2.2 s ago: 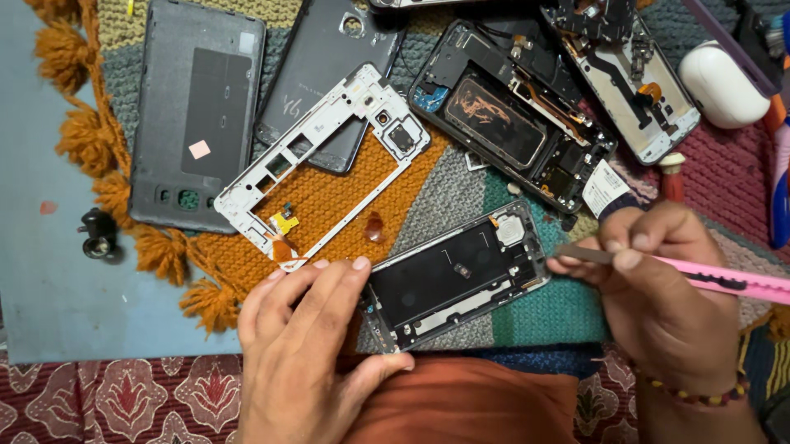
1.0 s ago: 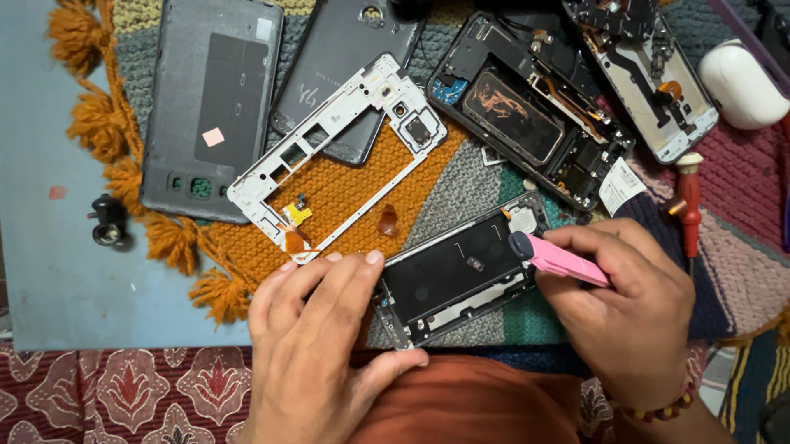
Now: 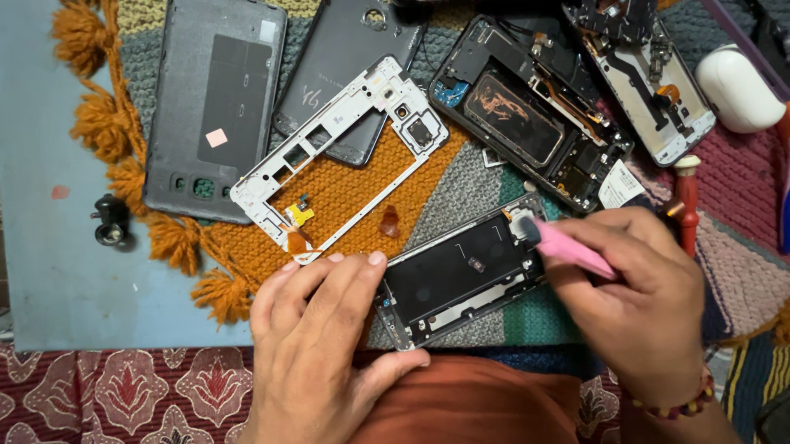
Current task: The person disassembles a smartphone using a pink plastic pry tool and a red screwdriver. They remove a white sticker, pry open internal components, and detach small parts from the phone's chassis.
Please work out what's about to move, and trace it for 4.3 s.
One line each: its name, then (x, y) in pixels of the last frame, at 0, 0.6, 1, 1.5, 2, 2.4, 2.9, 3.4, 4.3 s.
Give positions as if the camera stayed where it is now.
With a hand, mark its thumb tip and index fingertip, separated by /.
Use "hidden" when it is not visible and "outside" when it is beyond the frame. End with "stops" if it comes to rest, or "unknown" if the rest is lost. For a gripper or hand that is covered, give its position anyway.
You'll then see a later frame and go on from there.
pink utility knife: (568, 248) (528, 253) (532, 271) (481, 331) (491, 333) (480, 308) (485, 338) (535, 402) (545, 411)
small dark phone component: (476, 264) (476, 264) (476, 264) (476, 264) (478, 261) (471, 261) (476, 283) (486, 329) (487, 343)
left hand: (424, 363)/(373, 259) (426, 363)/(375, 260) (426, 363)/(377, 265) (413, 356)/(378, 261) (412, 361)/(380, 262) (430, 375)/(387, 264) (423, 332)/(419, 271) (479, 355)/(472, 323) (480, 369)/(477, 340)
right hand: (549, 255)/(557, 225) (575, 259)/(546, 224) (541, 260)/(545, 224) (495, 287)/(500, 266) (499, 287)/(497, 264) (482, 285)/(492, 254) (486, 291)/(499, 271) (494, 344)/(506, 321) (497, 363)/(509, 340)

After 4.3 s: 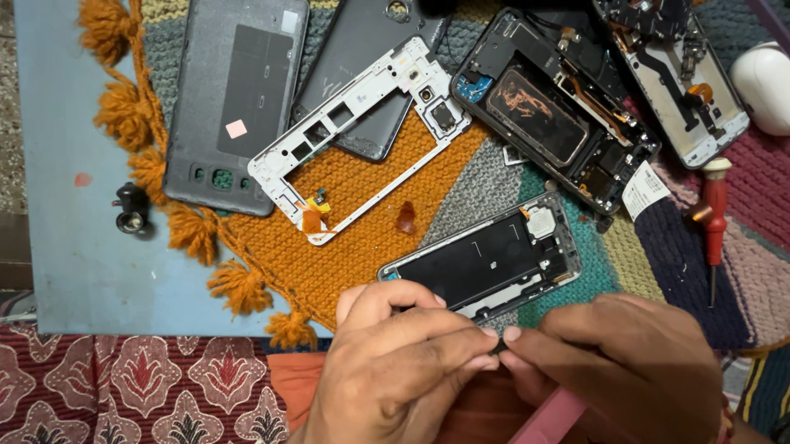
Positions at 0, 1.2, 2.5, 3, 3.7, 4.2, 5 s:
pink utility knife: (555, 414) (557, 423) (617, 389) (615, 326) (613, 312) (612, 303) (599, 310)
small dark phone component: (500, 344) (500, 376) (519, 360) (512, 367) (519, 388) (523, 375) (527, 377)
left hand: (490, 369)/(488, 340) (494, 399)/(488, 373) (503, 396)/(500, 358) (502, 383)/(498, 345) (500, 404)/(501, 371) (505, 389)/(501, 351) (507, 383)/(494, 336)
right hand: (507, 364)/(520, 341) (529, 405)/(514, 368) (541, 367)/(545, 356) (523, 378)/(522, 374) (539, 394)/(542, 381) (550, 376)/(537, 379) (548, 417)/(548, 385)

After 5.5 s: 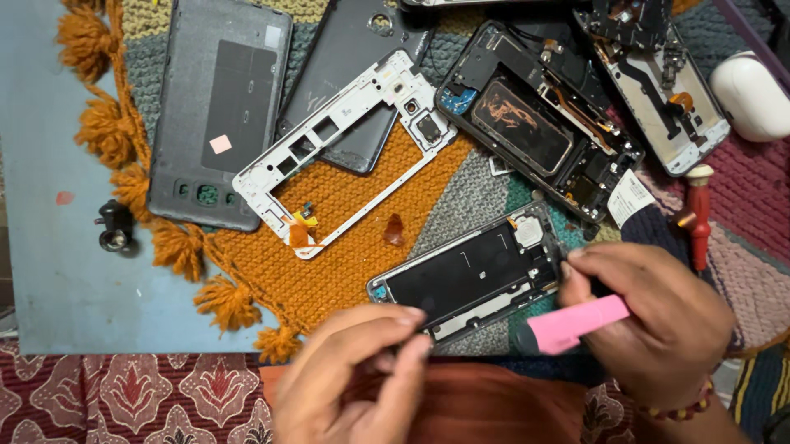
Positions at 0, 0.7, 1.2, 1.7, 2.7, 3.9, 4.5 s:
pink utility knife: (580, 321) (552, 311) (561, 321) (567, 340) (518, 295) (522, 298) (515, 285)
left hand: (426, 344)/(406, 323) (429, 377)/(397, 293) (428, 374)/(397, 293) (422, 373)/(393, 290) (471, 346)/(465, 270) (476, 336)/(469, 272) (477, 330)/(470, 272)
right hand: (559, 270)/(579, 254) (561, 278)/(566, 248) (563, 276)/(561, 253) (566, 294)/(569, 268) (535, 271)/(536, 242) (532, 273)/(544, 247) (528, 268)/(538, 244)

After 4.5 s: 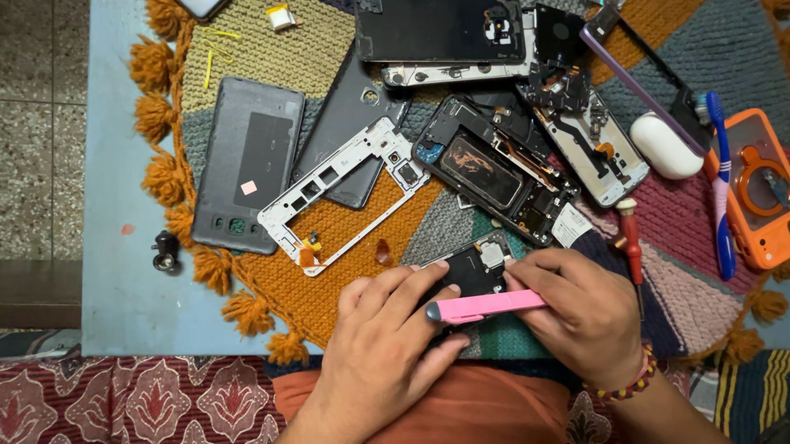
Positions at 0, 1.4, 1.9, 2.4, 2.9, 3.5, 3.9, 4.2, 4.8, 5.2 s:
pink utility knife: (496, 303) (523, 298) (515, 278) (518, 273) (503, 304) (732, 277) (670, 360) (621, 364) (595, 375) (593, 373)
phone chassis with black centre and silver rim: (457, 280) (457, 280) (457, 280) (457, 280) (457, 280) (457, 280) (457, 280) (457, 280) (445, 287) (444, 291)
left hand: (462, 343)/(452, 290) (462, 345)/(452, 292) (464, 343)/(453, 292) (464, 344)/(453, 291) (466, 344)/(442, 324) (462, 343)/(451, 299) (453, 351)/(448, 310) (426, 359)/(416, 316) (491, 356)/(499, 280) (493, 354)/(502, 282)
right hand: (506, 288)/(513, 266) (518, 286)/(527, 260) (543, 288)/(521, 259) (547, 281)/(523, 257) (539, 311)/(514, 267) (670, 292)/(641, 284) (588, 314)/(593, 309) (558, 306)/(577, 303) (530, 324)/(549, 321) (527, 326)/(546, 319)

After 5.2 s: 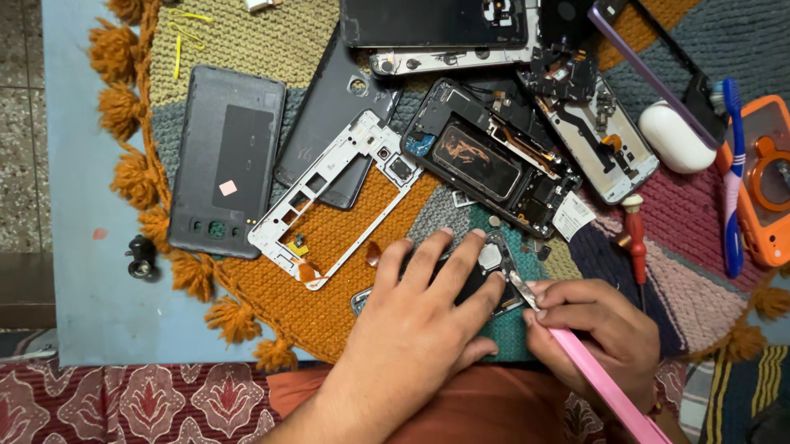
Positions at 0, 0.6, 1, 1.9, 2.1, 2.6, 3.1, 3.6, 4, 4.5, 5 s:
pink utility knife: (590, 369) (594, 368) (586, 372) (589, 376) (589, 376) (593, 375) (595, 374) (594, 376) (614, 372) (622, 369) (641, 361)
left hand: (489, 351)/(498, 279) (491, 352)/(499, 279) (491, 353)/(498, 279) (491, 351)/(498, 279) (491, 352)/(498, 281) (493, 353)/(499, 280) (493, 352)/(501, 280) (492, 350)/(498, 279) (481, 349)/(489, 284) (405, 379)/(381, 310) (402, 376)/(370, 298)
right hand: (524, 321)/(544, 314) (528, 323)/(548, 318) (520, 322)/(539, 318) (520, 320)/(543, 316) (521, 321)/(545, 316) (523, 321)/(549, 320) (524, 321)/(548, 318) (523, 321)/(547, 319) (547, 311)/(564, 311) (549, 311)/(563, 301) (566, 307)/(576, 305)

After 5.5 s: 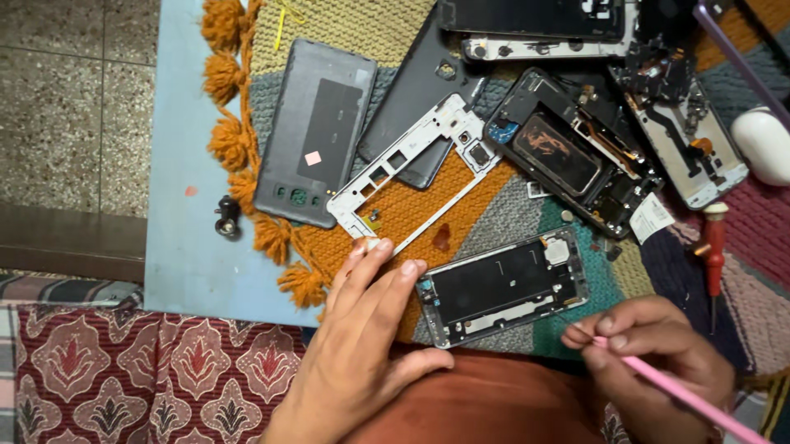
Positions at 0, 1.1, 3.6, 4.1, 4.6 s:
pink utility knife: (673, 390) (656, 383) outside outside (748, 372)
phone chassis with black centre and silver rim: (502, 287) (494, 283) (484, 282) stops
left hand: (451, 360)/(415, 263) (433, 337)/(421, 265) (347, 386)/(322, 375) (345, 380)/(321, 372) (391, 339)/(366, 306)
right hand: (589, 351)/(608, 342) (609, 347)/(616, 323) outside unknown

